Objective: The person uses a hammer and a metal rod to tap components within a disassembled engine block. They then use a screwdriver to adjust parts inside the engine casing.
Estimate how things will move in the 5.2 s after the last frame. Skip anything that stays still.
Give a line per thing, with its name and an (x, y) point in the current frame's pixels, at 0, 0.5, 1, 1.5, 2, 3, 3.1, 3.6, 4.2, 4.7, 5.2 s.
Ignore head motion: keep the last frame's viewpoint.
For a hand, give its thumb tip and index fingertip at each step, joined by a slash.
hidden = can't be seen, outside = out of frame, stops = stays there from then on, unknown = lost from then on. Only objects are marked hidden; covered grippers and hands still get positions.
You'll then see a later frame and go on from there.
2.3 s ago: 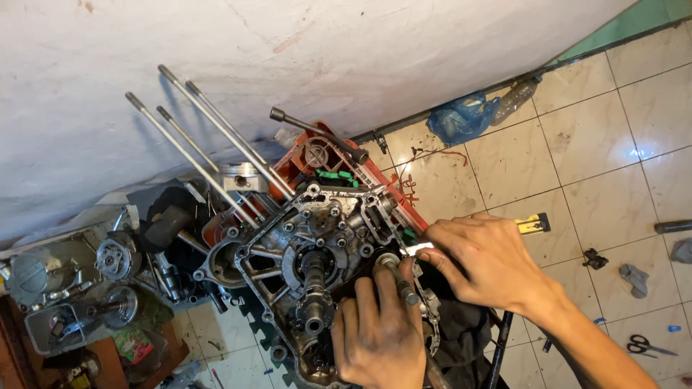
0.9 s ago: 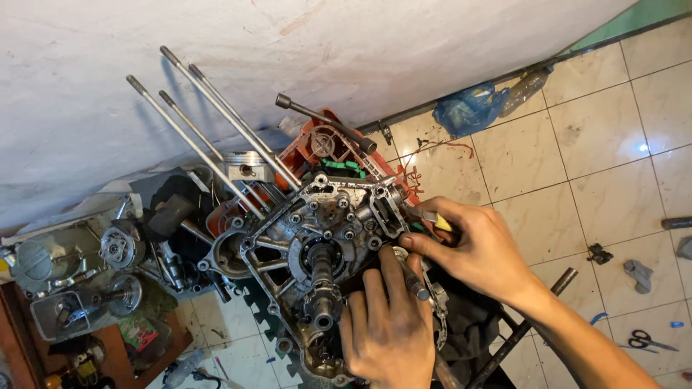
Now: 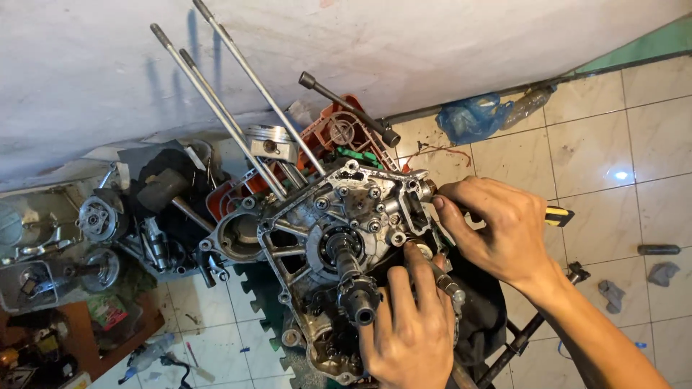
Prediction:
yellow and black utility knife: (503, 206) (506, 201) (505, 205) (507, 197) (509, 200) (511, 197) (510, 192) (508, 214) (501, 216) (505, 234) (507, 228)
left hand: (428, 260)/(404, 244) (435, 256)/(404, 245) (434, 260)/(403, 251) (433, 258)/(404, 249) (433, 258)/(404, 250) (436, 254)/(403, 252) (437, 254)/(403, 252) (435, 256)/(404, 252) (437, 258)/(405, 253) (433, 262)/(406, 255) (434, 267)/(409, 258)
right hand: (441, 200)/(443, 198) (438, 207)/(445, 207) (441, 207)/(447, 208) (441, 200)/(449, 201) (445, 214)/(452, 211) (441, 212)/(448, 207) (442, 213)/(447, 207) (445, 217)/(450, 215) (441, 216)/(442, 212) (447, 230)/(449, 229) (448, 237)/(454, 235)

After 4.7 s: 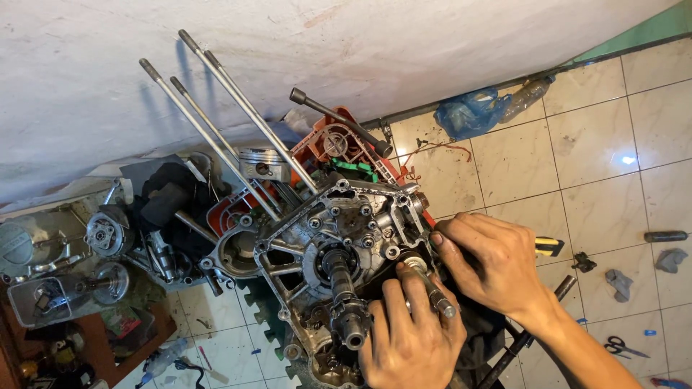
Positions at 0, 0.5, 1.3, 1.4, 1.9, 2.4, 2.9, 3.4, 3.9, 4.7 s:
yellow and black utility knife: (497, 240) (499, 233) (481, 259) (473, 261) (500, 252) (490, 247) (494, 239) (488, 224) (489, 228) (501, 249)
left hand: (425, 273)/(399, 266) (427, 278)/(402, 269) (430, 280)/(401, 266) (427, 277)/(401, 266) (431, 277)/(402, 271) (435, 278)/(403, 270) (432, 278)/(401, 274) (435, 280)/(397, 267) (434, 281)/(399, 271) (437, 294)/(401, 264)
right hand: (440, 238)/(442, 236) (442, 244)/(447, 242) (437, 263)/(445, 250) (441, 255)/(444, 246) (456, 279)/(429, 252) (472, 253)/(453, 237) (466, 236)/(460, 213) (431, 209)/(442, 209) (425, 215)/(445, 220) (440, 245)/(460, 248)

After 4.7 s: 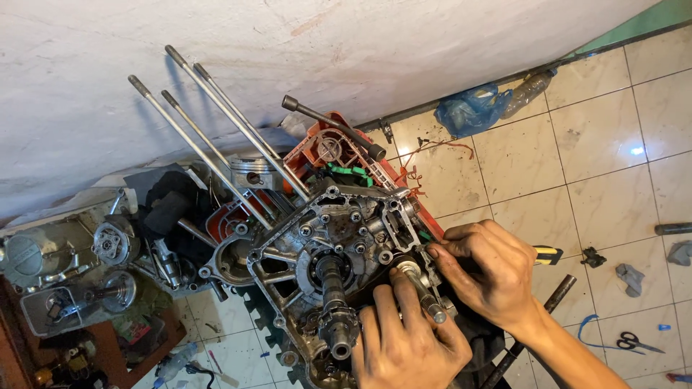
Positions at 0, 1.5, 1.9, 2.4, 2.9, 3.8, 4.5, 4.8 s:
yellow and black utility knife: (494, 250) (510, 258) (503, 272) (502, 272) (505, 277) (506, 289) (514, 295) (505, 311)
left hand: (430, 298)/(393, 269) (392, 330)/(381, 276) (380, 333)/(384, 278) (381, 334)/(386, 279) (381, 334)/(388, 283) (383, 337)/(390, 286) stops
right hand: (432, 248)/(452, 250) (438, 261)/(462, 266) (443, 269)/(463, 271) (432, 264)/(455, 268) (439, 280)/(462, 285) (439, 287)/(458, 290) (442, 286)/(462, 291) (445, 287)/(460, 290)

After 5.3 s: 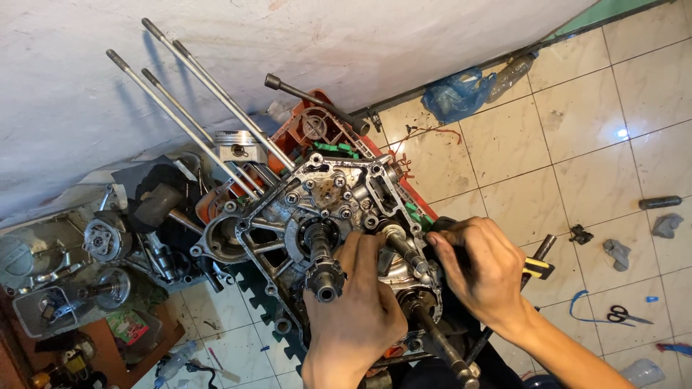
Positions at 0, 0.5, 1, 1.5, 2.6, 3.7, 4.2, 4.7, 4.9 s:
yellow and black utility knife: (490, 254) (495, 256) (499, 260) (494, 249) (510, 280) (501, 281) (502, 278) (502, 279) (508, 285)
right hand: (433, 237)/(452, 242) (432, 252)/(453, 254) (441, 258)/(462, 261) (437, 247)/(458, 250) (451, 274)/(470, 276) (445, 271)/(463, 276) (444, 275)/(462, 276) (442, 281)/(462, 282) (448, 295)/(467, 295)

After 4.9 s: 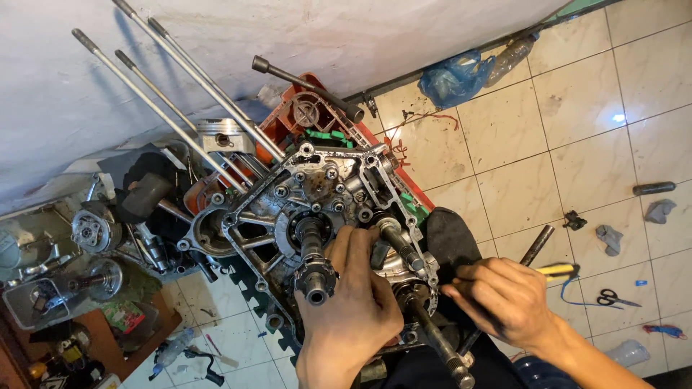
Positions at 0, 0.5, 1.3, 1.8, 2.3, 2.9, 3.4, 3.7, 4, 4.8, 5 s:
yellow and black utility knife: (510, 278) (508, 277) (509, 282) (505, 293) (504, 291) (508, 304) (494, 320) (484, 317) (480, 328) (474, 340) (472, 343)
left hand: (371, 279)/(374, 234) (374, 278)/(373, 233) (370, 275)/(376, 238) (371, 276)/(373, 238) (370, 274)/(375, 239) (370, 269)/(373, 235) (366, 269)/(365, 230) (374, 261)/(370, 232) stops
right hand: (448, 289)/(469, 288) (464, 284)/(474, 277) (446, 279)/(462, 273) (444, 292)/(459, 287) (444, 291)/(459, 286) (447, 293)/(461, 290) (438, 296)/(451, 296) (434, 287)/(450, 287) (441, 301)/(449, 295) (439, 304)/(448, 299) (435, 309)/(446, 309)

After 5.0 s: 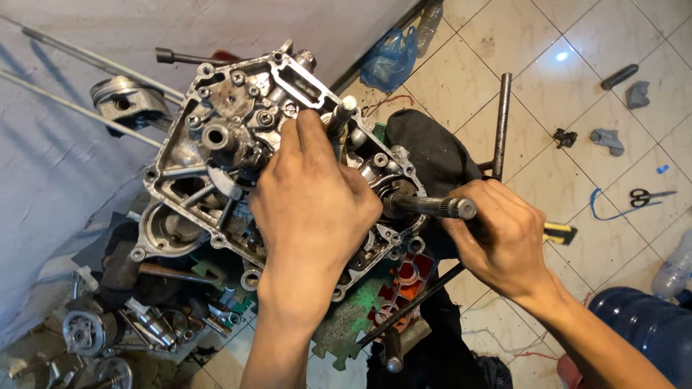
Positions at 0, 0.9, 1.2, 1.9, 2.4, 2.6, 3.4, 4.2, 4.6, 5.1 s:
yellow and black utility knife: (506, 221) (499, 227) (497, 230) (491, 236) (478, 286) (467, 321) (482, 340) (482, 261) (493, 234) (492, 232)
left hand: (340, 171)/(317, 138) (340, 170)/(316, 137) (340, 173)/(317, 142) (345, 170)/(319, 138) (343, 170)/(317, 140) (342, 179)/(312, 157) (420, 312)/(417, 311) (361, 291)/(341, 284) (361, 248)/(332, 224) (360, 249)/(333, 224)
right hand: (445, 212)/(455, 202) (444, 203)/(457, 195) (441, 212)/(451, 207) (447, 209)/(452, 205) (470, 248)/(460, 240) (465, 271)/(458, 263) (480, 338)/(490, 318) (454, 239)/(450, 235) (440, 216)/(443, 207) (442, 217)/(442, 209)

